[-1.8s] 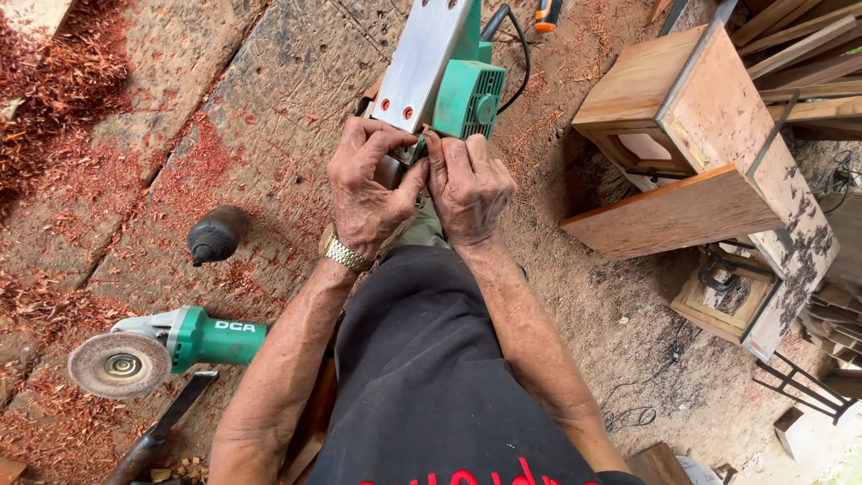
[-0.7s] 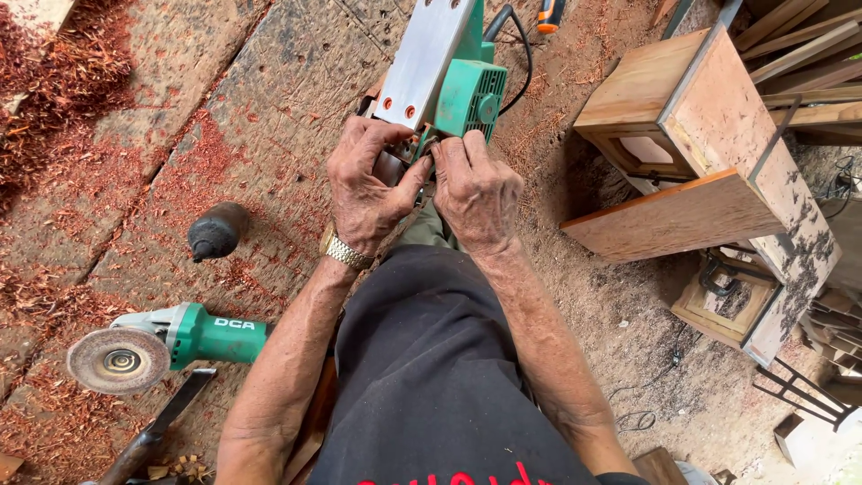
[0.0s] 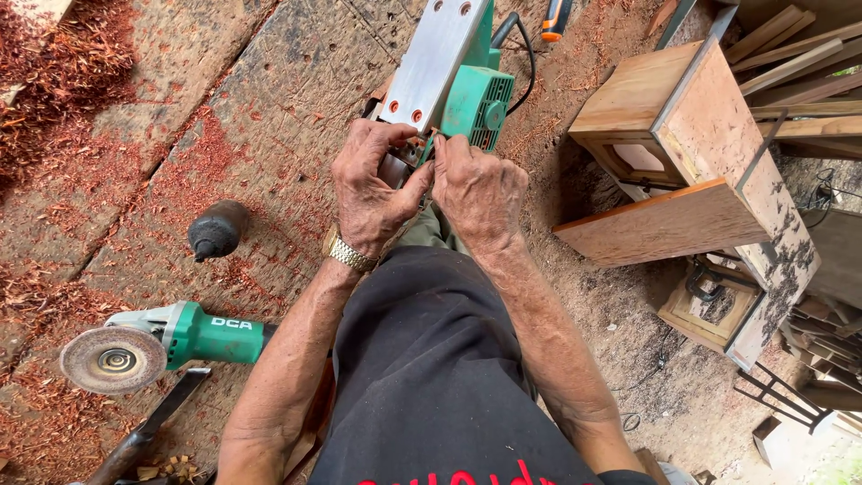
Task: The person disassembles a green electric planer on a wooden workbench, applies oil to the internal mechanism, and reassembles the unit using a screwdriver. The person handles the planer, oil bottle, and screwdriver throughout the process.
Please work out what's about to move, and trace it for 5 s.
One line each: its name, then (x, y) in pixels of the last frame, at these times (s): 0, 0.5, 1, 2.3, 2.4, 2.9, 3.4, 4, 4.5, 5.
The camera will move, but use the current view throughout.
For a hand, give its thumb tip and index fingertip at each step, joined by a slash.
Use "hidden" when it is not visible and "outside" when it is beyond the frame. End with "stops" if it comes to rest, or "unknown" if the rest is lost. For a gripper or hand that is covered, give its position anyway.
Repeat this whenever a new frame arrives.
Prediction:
orange and black screwdriver: (555, 19) (555, 19) (555, 19) (615, 222) (607, 223) (585, 223) (583, 220) (587, 222) (569, 258) (540, 256)
left hand: (429, 164)/(411, 133) (428, 162)/(411, 131) (431, 170)/(432, 132) (450, 159)/(438, 161) (449, 160)/(438, 161) (446, 157)/(445, 148) (444, 157)/(443, 148) (447, 158)/(440, 147) (444, 163)/(434, 146) (439, 164)/(417, 122)
right hand: (435, 143)/(457, 167) (434, 154)/(457, 169) (544, 137)/(561, 133) (609, 234)/(613, 203) (604, 230)/(607, 200) (596, 231)/(593, 200) (594, 229)/(592, 197) (622, 223)/(595, 201) (624, 247)/(608, 221) (590, 253)/(595, 201)

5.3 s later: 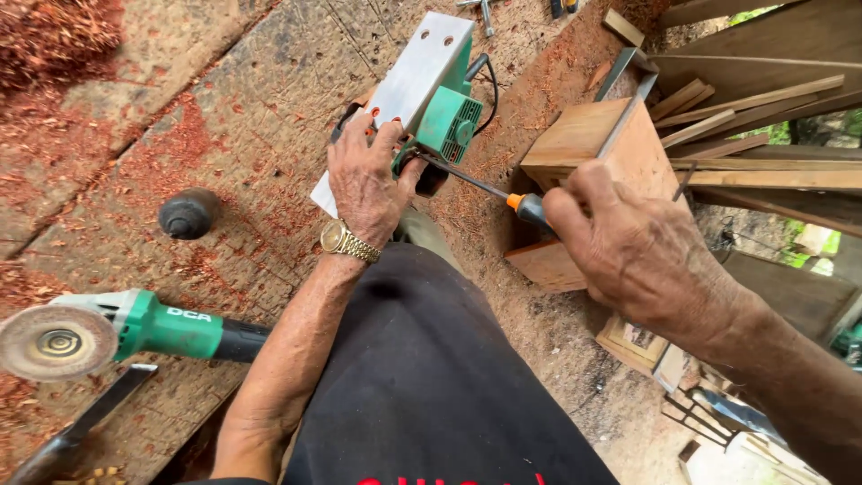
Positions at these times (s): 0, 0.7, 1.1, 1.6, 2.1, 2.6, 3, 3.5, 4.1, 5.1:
orange and black screwdriver: (515, 202) (515, 203) (518, 200) (513, 199) (520, 202) (522, 189) (544, 191) (531, 199) (517, 213) (522, 205)
left hand: (420, 165)/(398, 128) (419, 165)/(396, 128) (419, 168)/(398, 129) (418, 169)/(396, 129) (419, 167)/(397, 126) (421, 165)/(398, 124) (404, 166)/(383, 132) (404, 166)/(378, 133) (415, 165)/(393, 123) (418, 166)/(396, 126)
right hand: (560, 245)/(562, 198) (545, 251)/(561, 200) (540, 235)/(556, 190) (549, 230)/(548, 214) (550, 244)/(564, 191) (572, 194)/(584, 166) (555, 222)/(572, 213) (545, 237)/(559, 204) (530, 265)/(547, 205) (541, 235)/(540, 201)

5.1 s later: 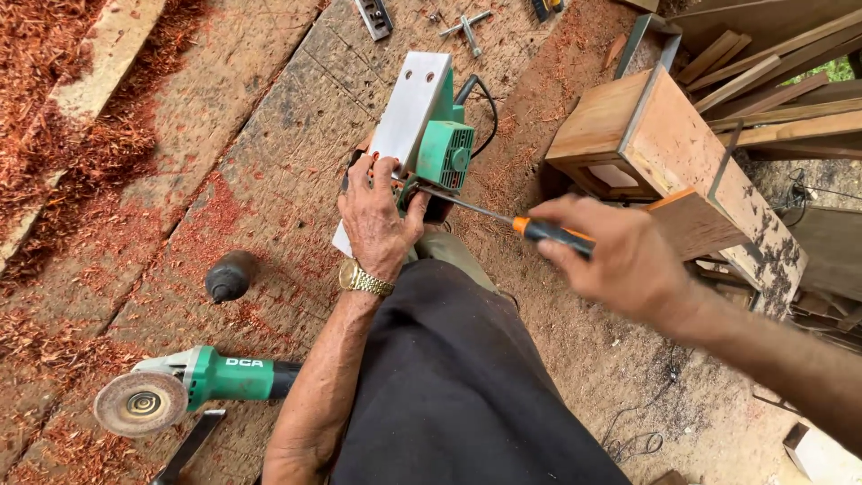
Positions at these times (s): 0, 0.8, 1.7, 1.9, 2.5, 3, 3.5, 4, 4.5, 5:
orange and black screwdriver: (520, 225) (510, 235) (554, 224) (563, 259) (477, 286) (456, 264) (461, 247) (450, 213) (445, 203) (438, 207)
small metal screw: hidden hidden hidden hidden hidden (407, 274) (416, 243) (415, 212) (408, 205) hidden
left hand: (423, 198)/(395, 166) (420, 200)/(394, 167) (404, 221)/(364, 176) (324, 278)/(298, 255) (299, 224)/(297, 224) (407, 272)/(399, 271) (417, 244)/(408, 252) (411, 224)/(387, 203) (404, 214)/(386, 207) (403, 215)/(386, 207)
right hand: (543, 251)/(537, 218) (533, 279)/(532, 233) (578, 270)/(566, 214) (543, 287)/(554, 260) (448, 282)/(454, 280) (419, 277)/(411, 268) (422, 256)/(420, 249) (419, 217)/(423, 212) (412, 210)/(417, 204) (411, 208)/(423, 206)

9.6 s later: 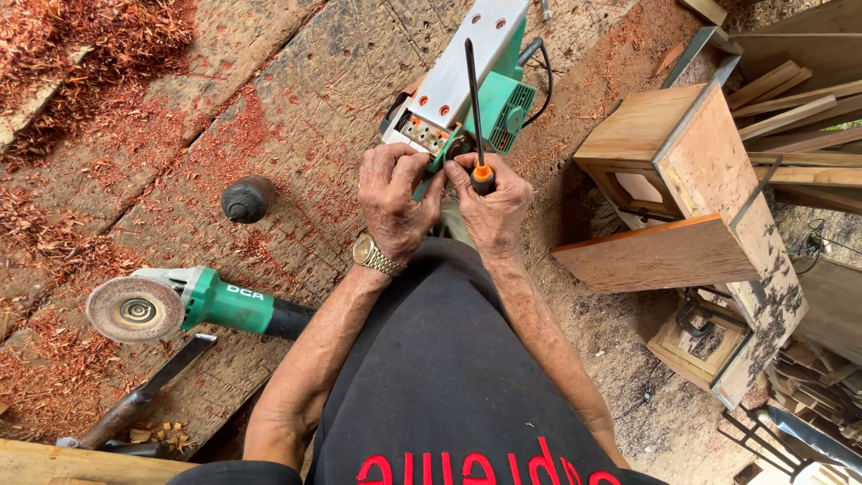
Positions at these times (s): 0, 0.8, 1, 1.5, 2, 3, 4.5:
orange and black screwdriver: (482, 170) (469, 165) (464, 166) (523, 186) (548, 270) (539, 257) (550, 221)
left hand: (441, 176)/(426, 160) (442, 173)/(428, 158) (442, 171)/(428, 158) (447, 172)/(432, 155) (460, 167)/(455, 154) (452, 168)/(451, 159) (448, 175)/(436, 147)
right hand: (449, 164)/(463, 163) (445, 157)/(462, 164) (444, 156)/(461, 162) (486, 187)/(508, 189) (549, 307)/(565, 267) (548, 287)/(565, 255) (609, 257)/(607, 242)

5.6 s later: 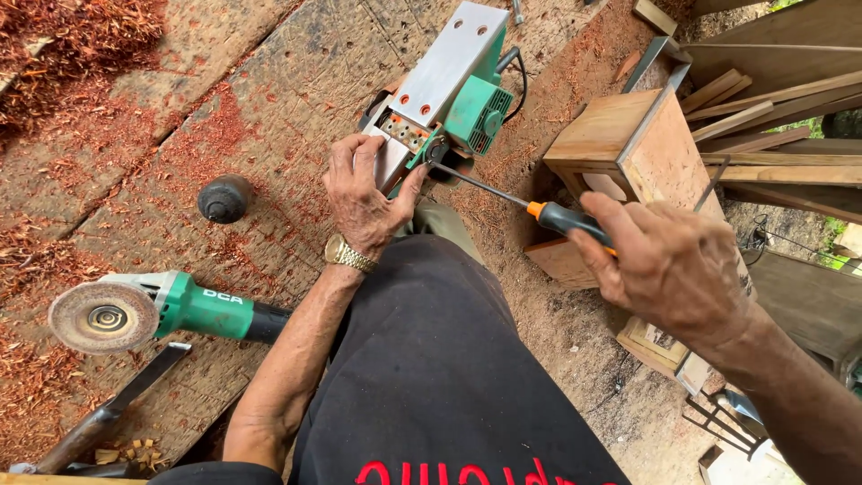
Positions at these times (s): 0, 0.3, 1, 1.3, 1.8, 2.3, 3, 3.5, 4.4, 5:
orange and black screwdriver: (535, 209) (536, 214) (536, 212) (536, 209) (529, 217) (531, 224) (531, 218) (527, 209) (521, 222) (526, 211)
right hand: (581, 246)/(588, 203) (591, 247)/(582, 216) (567, 261)/(576, 218) (574, 238)/(570, 209) (571, 260)/(566, 224) (567, 241)/(573, 210) (570, 233)/(578, 201) (571, 238)/(562, 203) (539, 261)/(547, 211) (570, 245)/(534, 214)

